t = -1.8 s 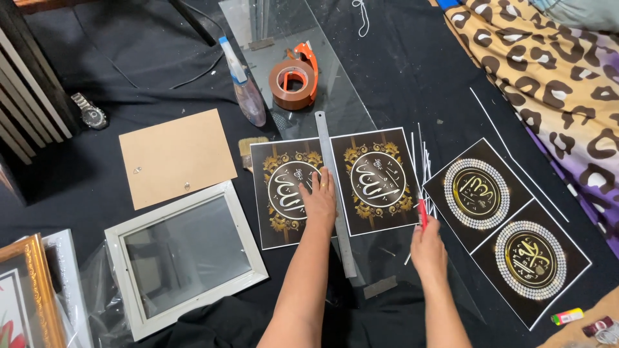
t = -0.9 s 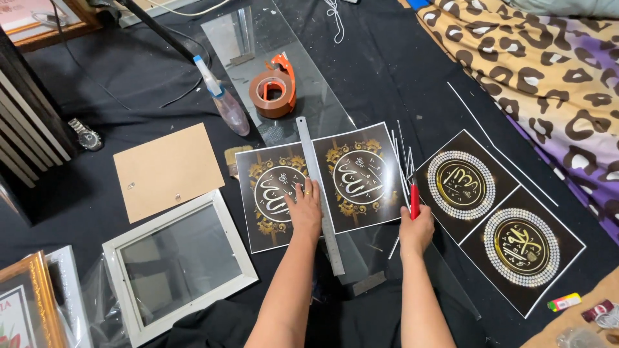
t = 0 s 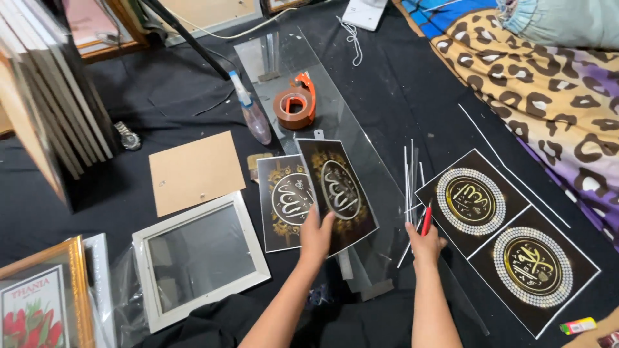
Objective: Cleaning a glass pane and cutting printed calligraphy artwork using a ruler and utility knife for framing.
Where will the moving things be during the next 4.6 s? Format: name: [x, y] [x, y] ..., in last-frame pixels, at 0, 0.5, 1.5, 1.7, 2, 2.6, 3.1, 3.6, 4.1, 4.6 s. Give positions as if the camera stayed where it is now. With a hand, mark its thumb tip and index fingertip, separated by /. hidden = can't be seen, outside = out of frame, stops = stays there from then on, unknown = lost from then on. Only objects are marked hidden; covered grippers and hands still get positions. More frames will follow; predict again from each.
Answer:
black and gold floral calligraphy print: [339, 191] [238, 276] [211, 239] [195, 294] [199, 277] [213, 245] [213, 249] [212, 250] [214, 250] [206, 252]
red utility knife: [427, 219] [360, 226] [358, 240] stops
left hand: [334, 214]/[321, 202] [222, 311]/[220, 293] [223, 330]/[210, 337] [182, 305]/[188, 302] [156, 294]/[160, 283] [174, 287]/[169, 289] [178, 289]/[169, 290] [177, 289]/[169, 292] [182, 289]/[172, 292] [171, 306]/[164, 293]
right hand: [407, 223]/[426, 224] [360, 240]/[370, 219] [249, 267]/[239, 266] [207, 304]/[191, 293] [222, 259]/[214, 241] [259, 259]/[263, 240] [257, 253]/[271, 233] [262, 253]/[266, 233] stops

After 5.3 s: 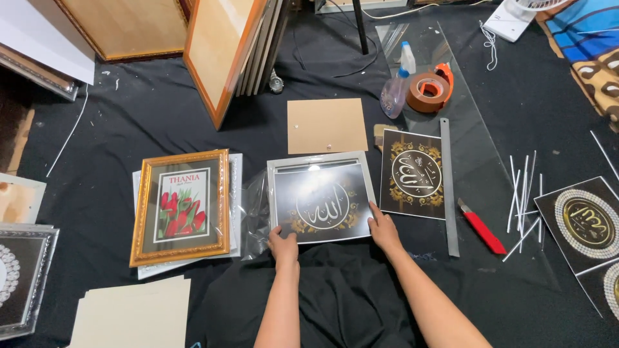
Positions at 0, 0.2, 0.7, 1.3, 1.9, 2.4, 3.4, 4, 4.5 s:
black and gold floral calligraphy print: [323, 203] [323, 203] [322, 203] [323, 202] [349, 204] [301, 185] [306, 184] [313, 189] [312, 190]
black and gold floral calligraphy print: [415, 174] [415, 174] [415, 174] [415, 174] [415, 174] [415, 174] [433, 187] [577, 180] [555, 236]
left hand: [291, 233]/[279, 227] [292, 232]/[279, 227] [291, 231]/[279, 226] [293, 230]/[281, 225] [309, 234]/[299, 223] [282, 235]/[274, 228] [284, 233]/[281, 224] stops
right hand: [370, 219]/[370, 204] [370, 218]/[370, 204] [369, 217]/[371, 203] [371, 216]/[372, 202] [406, 229]/[403, 220] [402, 215]/[400, 218] [475, 201]/[472, 205] outside [578, 276]/[602, 288]

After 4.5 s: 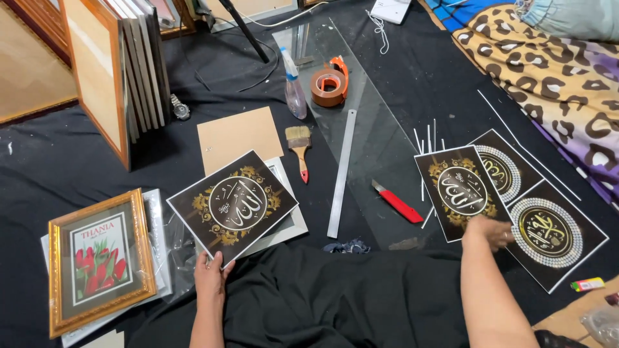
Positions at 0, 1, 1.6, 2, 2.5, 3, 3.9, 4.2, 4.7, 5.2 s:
black and gold floral calligraphy print: [235, 205] [237, 200] [301, 191] [280, 170] [198, 182] [226, 182] [281, 198] [308, 196] [306, 199] [302, 202]
steel ruler: [342, 172] [330, 179] [362, 166] [391, 237] [401, 235] [288, 206] [419, 130] [438, 176] [428, 184] [427, 184]
left hand: [217, 254]/[214, 246] [216, 255]/[211, 248] [241, 266]/[236, 248] [207, 256]/[200, 237] [207, 293]/[184, 280] [237, 255]/[207, 246] [278, 230]/[272, 220] [299, 227]/[290, 216] [316, 237]/[309, 227] [330, 287]/[322, 282]
right hand: [486, 221]/[507, 225] [333, 220]/[338, 218] [354, 225]/[354, 214] [416, 225]/[380, 223] [428, 236]/[398, 220] [320, 217]/[303, 194] [448, 178]/[449, 176] [455, 212]/[466, 207] [451, 221]/[473, 214] [393, 214]/[399, 206]

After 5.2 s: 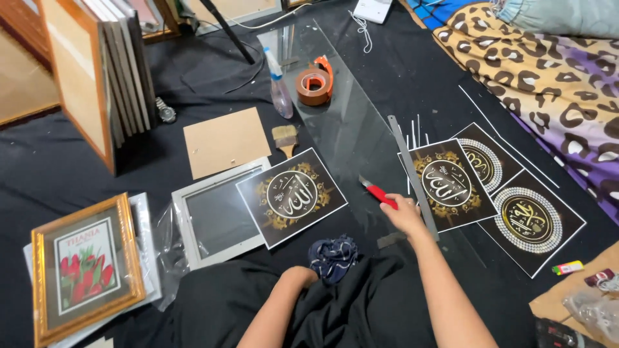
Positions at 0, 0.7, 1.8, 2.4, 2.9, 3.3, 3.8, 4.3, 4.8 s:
black and gold floral calligraphy print: [292, 196] [293, 198] [309, 170] [311, 167] stops
steel ruler: [413, 176] [413, 172] [349, 160] [349, 172] [349, 172] [347, 172] [350, 168] stops
red utility knife: [380, 195] [388, 203] [388, 203] [386, 197] [383, 202] [377, 196] [357, 205] [356, 202] [356, 199]
left hand: [322, 279]/[314, 275] [271, 225]/[257, 224] [277, 180]/[267, 172] [280, 177]/[265, 166] [329, 170]/[328, 151] [350, 166]/[346, 149] stops
right hand: [381, 206]/[387, 198] [418, 210]/[434, 198] [353, 209]/[362, 194] [368, 191]/[377, 178] [379, 205]/[386, 190] [367, 192]/[373, 192] [351, 209]/[364, 202] [357, 204]/[363, 190] [360, 200]/[361, 183]

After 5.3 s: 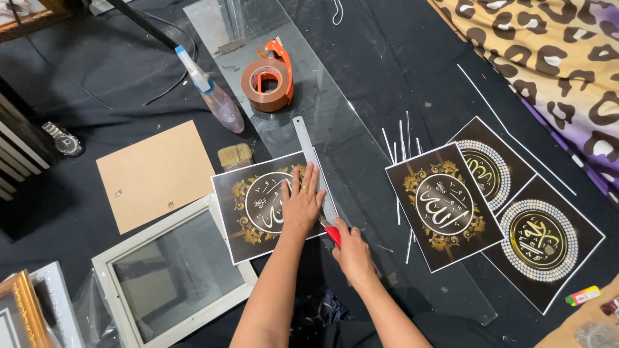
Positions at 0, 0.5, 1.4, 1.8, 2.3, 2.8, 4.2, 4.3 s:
red utility knife: [335, 235] [335, 236] [335, 236] [336, 237] [337, 236] [366, 219] [331, 185] [333, 190]
right hand: [337, 250]/[338, 221] [338, 251]/[340, 223] [338, 251]/[342, 234] [339, 251]/[341, 236] [339, 249]/[342, 234] [357, 216]/[364, 209] [330, 195]/[333, 183] [333, 202]/[336, 189]

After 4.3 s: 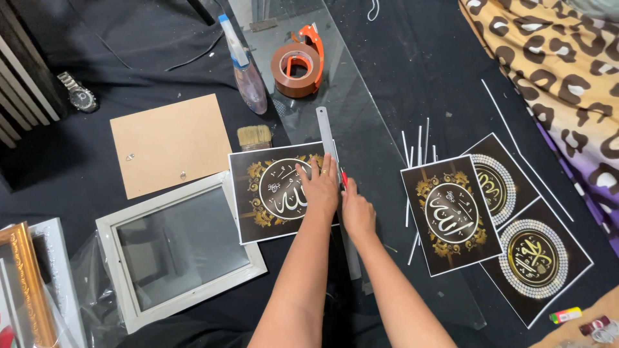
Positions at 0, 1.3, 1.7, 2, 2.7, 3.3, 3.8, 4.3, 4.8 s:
red utility knife: [345, 184] [358, 210] [343, 151] [340, 151] [352, 198] [361, 234] [369, 205] [344, 150] [349, 173]
left hand: [331, 183]/[333, 160] [327, 188]/[332, 160] [329, 179]/[334, 157] [329, 178]/[334, 157] [332, 188]/[334, 158] [331, 193]/[335, 156] [333, 195]/[335, 159] [341, 198]/[337, 155] [340, 187]/[336, 156]
right hand: [345, 194]/[349, 183] [355, 221]/[360, 214] [341, 160]/[346, 159] [339, 161]/[345, 160] [352, 209]/[356, 206] [361, 249]/[369, 248] [365, 216]/[371, 218] [344, 159]/[351, 160] [349, 185]/[355, 185]

